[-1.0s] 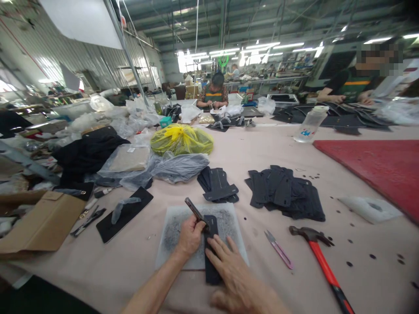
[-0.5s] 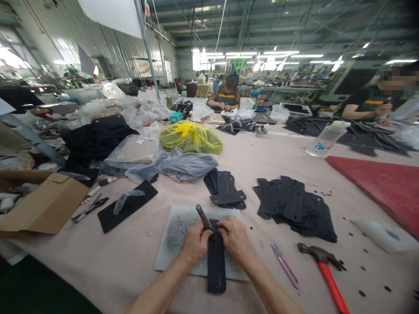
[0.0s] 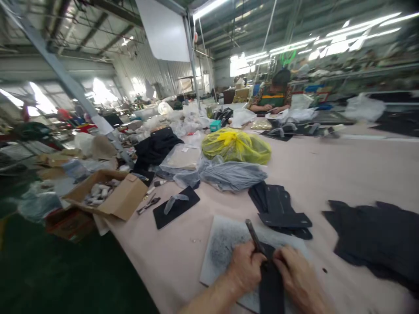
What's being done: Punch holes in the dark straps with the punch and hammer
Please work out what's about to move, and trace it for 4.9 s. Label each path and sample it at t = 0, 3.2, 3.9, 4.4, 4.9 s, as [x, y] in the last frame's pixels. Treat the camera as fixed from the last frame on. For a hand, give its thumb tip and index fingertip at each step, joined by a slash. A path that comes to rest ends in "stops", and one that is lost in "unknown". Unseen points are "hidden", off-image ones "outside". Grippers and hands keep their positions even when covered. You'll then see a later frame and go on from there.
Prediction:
metal hole punch: [254, 237] hidden hidden [253, 241] [255, 246]
dark strap: [271, 281] hidden hidden [275, 292] [268, 261]

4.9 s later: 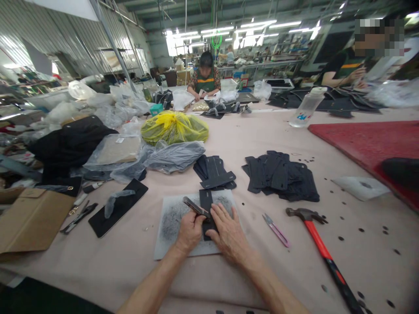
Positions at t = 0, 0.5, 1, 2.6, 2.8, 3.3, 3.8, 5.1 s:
metal hole punch: [196, 208] [197, 213] [198, 220] [212, 221] [212, 221] [212, 221] [212, 222] [181, 199]
left hand: [202, 215]/[207, 213] [204, 221]/[209, 219] [206, 225]/[210, 223] [208, 230]/[210, 232] [208, 230]/[209, 233] [208, 231]/[210, 232] [208, 229]/[211, 232] [193, 205]/[196, 206]
right hand: [210, 232]/[209, 211] [219, 235]/[212, 217] [219, 235]/[216, 214] unknown

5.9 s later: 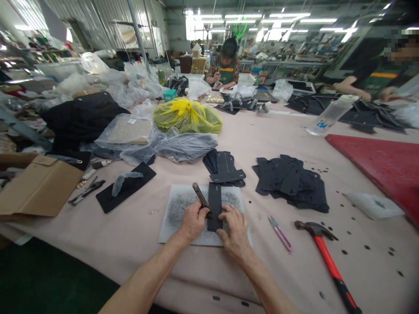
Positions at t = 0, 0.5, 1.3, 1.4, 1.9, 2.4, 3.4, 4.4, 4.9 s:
metal hole punch: [201, 197] [202, 197] [204, 198] [204, 198] [208, 204] [209, 204] [203, 201] [209, 216] [215, 218]
left hand: [206, 208]/[210, 209] [206, 208]/[210, 210] [207, 209]/[211, 210] [207, 209]/[211, 210] [208, 212]/[213, 212] [208, 214]/[213, 211] [208, 211]/[212, 211] [215, 219]/[219, 216] [216, 221]/[222, 219]
right hand: [224, 231]/[218, 223] [223, 229]/[217, 223] [223, 229]/[221, 230] [223, 229]/[221, 225] [221, 224]/[218, 230] [224, 226]/[222, 231] [225, 229]/[221, 223] [229, 232]/[224, 224] [265, 237]/[264, 228]

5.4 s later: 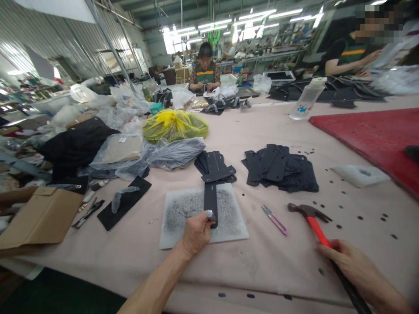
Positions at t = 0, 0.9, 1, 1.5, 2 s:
metal hole punch: [210, 216] [212, 216] [214, 215] [213, 216] [200, 212]
red-handled claw hammer: [323, 240] [248, 227] [256, 222] [269, 222] [314, 226]
right hand: [316, 246]/[323, 247] [261, 241]/[251, 225] [261, 238]/[252, 221] [273, 236]/[265, 223] [308, 225]/[306, 223]

